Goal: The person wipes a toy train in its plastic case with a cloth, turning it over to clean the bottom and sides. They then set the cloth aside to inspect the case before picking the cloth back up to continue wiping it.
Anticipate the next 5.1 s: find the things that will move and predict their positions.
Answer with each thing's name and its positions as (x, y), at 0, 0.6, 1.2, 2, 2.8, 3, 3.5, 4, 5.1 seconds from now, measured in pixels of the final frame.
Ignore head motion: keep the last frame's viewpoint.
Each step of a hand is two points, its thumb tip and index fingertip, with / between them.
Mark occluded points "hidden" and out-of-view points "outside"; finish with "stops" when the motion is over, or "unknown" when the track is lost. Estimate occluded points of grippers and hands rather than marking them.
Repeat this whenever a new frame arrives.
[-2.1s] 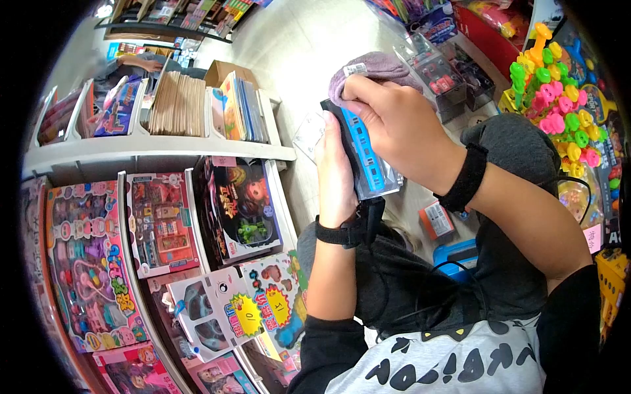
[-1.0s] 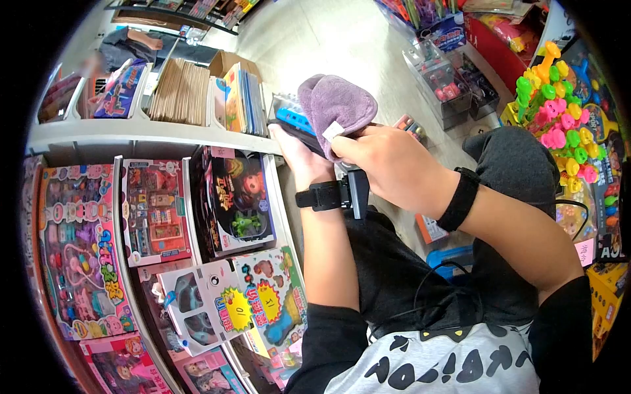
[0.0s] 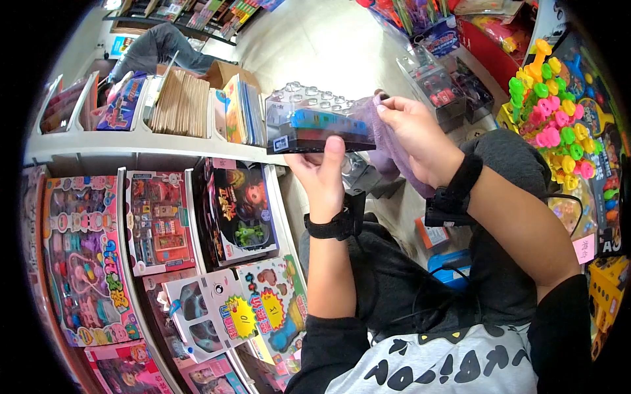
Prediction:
blue toy train in clear plastic case: (319, 122) (357, 119) (366, 129) (295, 153) (328, 148) (331, 148) (335, 145) (316, 145) (329, 143)
purple cloth: (390, 146) (391, 187) (421, 154) (378, 161) (377, 159) (373, 156) (375, 143) stops
left hand: (335, 133)/(296, 119) (389, 145)/(317, 90) (388, 151)/(344, 104) (242, 149)/(286, 112) (288, 130)/(309, 123) (309, 123)/(321, 118) (304, 121)/(330, 110) (273, 132)/(314, 108) (298, 136)/(316, 102)
right hand: (379, 104)/(368, 108) (369, 134)/(358, 140) (413, 106)/(397, 110) (369, 131)/(360, 135) (356, 127)/(349, 132) (361, 122)/(353, 131) (367, 110)/(357, 114) (372, 96)/(362, 100) (362, 106)/(351, 111)

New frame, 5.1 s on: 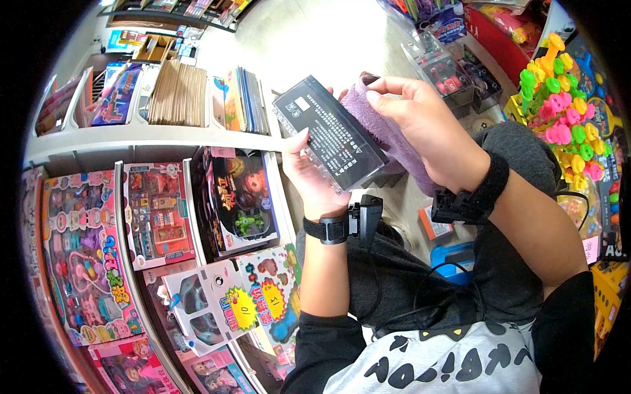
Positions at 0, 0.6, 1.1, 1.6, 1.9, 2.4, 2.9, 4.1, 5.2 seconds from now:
blue toy train in clear plastic case: (329, 133) (341, 134) (333, 139) (331, 139) (329, 140) (340, 142) (349, 144) (283, 118) (336, 75)
purple cloth: (385, 133) (387, 129) (381, 120) (375, 124) (374, 125) (382, 125) (388, 130) hidden (348, 147)
left hand: (294, 127)/(316, 89) (318, 112)/(329, 106) (285, 116)/(314, 101) (273, 118)/(314, 95) (272, 118)/(304, 100) (285, 110)/(332, 95) (329, 108)/(330, 103) (261, 121)/(277, 117) (305, 109)/(278, 78)
right hand: (367, 93)/(354, 98) (373, 92)/(362, 97) (373, 85)/(362, 92) (365, 94)/(356, 102) (368, 94)/(355, 100) (371, 91)/(362, 101) (378, 87)/(369, 96) (280, 108)/(291, 83) (329, 53)/(301, 71)

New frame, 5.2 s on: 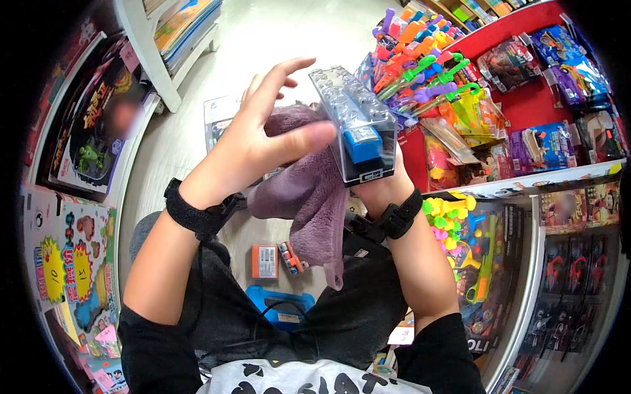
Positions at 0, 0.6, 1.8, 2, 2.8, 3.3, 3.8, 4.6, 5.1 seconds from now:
blue toy train in clear plastic case: (355, 124) (362, 128) (369, 114) (371, 114) (374, 123) stops
purple cloth: (301, 187) (308, 197) (326, 199) (326, 200) (329, 204) stops
left hand: (326, 134)/(307, 65) (344, 162)/(336, 80) (350, 173)/(351, 84) (346, 164)/(347, 80) (335, 171)/(353, 79) stops
right hand: (367, 101)/(341, 90) (366, 111)/(345, 100) (429, 99)/(390, 85) (436, 103)/(398, 88) (445, 119)/(406, 93) (449, 121)/(409, 92) stops

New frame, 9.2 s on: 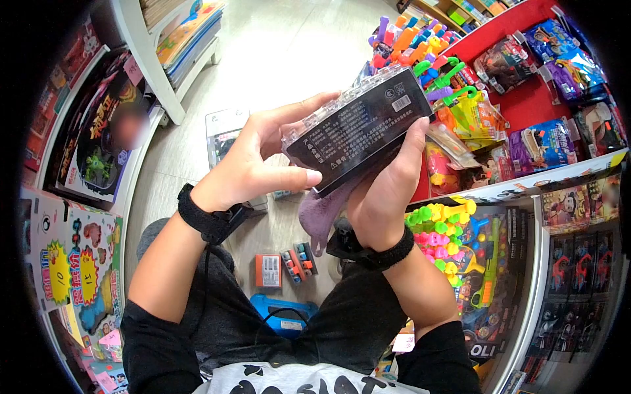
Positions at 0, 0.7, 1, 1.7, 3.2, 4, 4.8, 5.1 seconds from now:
blue toy train in clear plastic case: (357, 128) (283, 121) (308, 135) (302, 132) (335, 186) (264, 69) (328, 121) (346, 142)
purple cloth: (321, 211) (365, 110) (353, 89) (334, 129) (338, 98) (341, 149) (325, 179) (348, 85)
left hand: (320, 174)/(337, 91) (313, 159)/(306, 67) (324, 177)/(305, 78) (319, 174)/(306, 79) (321, 189)/(336, 121) (183, 61)/(297, 51) (335, 142)/(298, 73) (348, 152)/(322, 82)
right hand: (425, 118)/(390, 100) (303, 163)/(375, 95) (402, 116)/(364, 92) (347, 99)/(329, 96) (353, 94)/(326, 109) (385, 88)/(352, 97) (375, 86)/(336, 98) (379, 84)/(343, 91)

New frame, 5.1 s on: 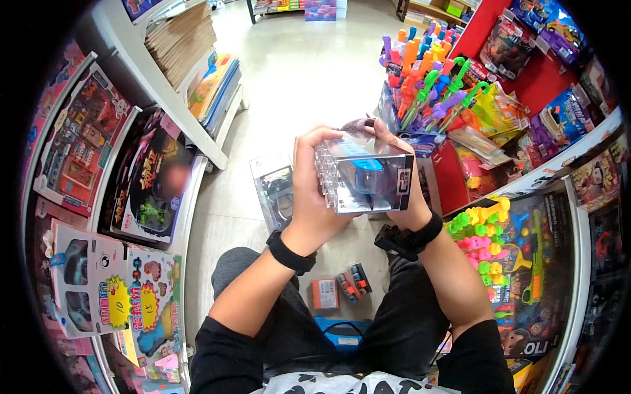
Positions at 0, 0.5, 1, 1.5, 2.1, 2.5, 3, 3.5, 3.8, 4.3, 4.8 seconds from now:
blue toy train in clear plastic case: (365, 174) (367, 170) (363, 158) (363, 159) (378, 187) (384, 206) (370, 158) (362, 146) (354, 137) (347, 139) (336, 147)
purple cloth: (357, 127) (358, 130) (354, 212) (355, 211) (362, 129) (357, 136) (374, 162) (388, 183) (369, 181) (388, 179) (371, 186)
left hand: (369, 181)/(334, 132) (379, 194)/(339, 130) (381, 197)/(337, 126) (372, 195)/(334, 120) (377, 194)/(354, 137) (378, 214)/(377, 165) (338, 179)/(346, 135) (332, 163)/(343, 174) (303, 148)/(317, 148) (304, 144)/(304, 135) (308, 143)/(298, 130)
right hand: (380, 121)/(355, 132) (380, 125)/(355, 137) (384, 125)/(357, 137) (388, 129)/(361, 131) (381, 125)/(357, 137) (358, 184)/(380, 139) (404, 124)/(387, 126) (416, 124)/(406, 121) (422, 122)/(405, 120) (421, 119)/(401, 117) (418, 120)/(392, 121)

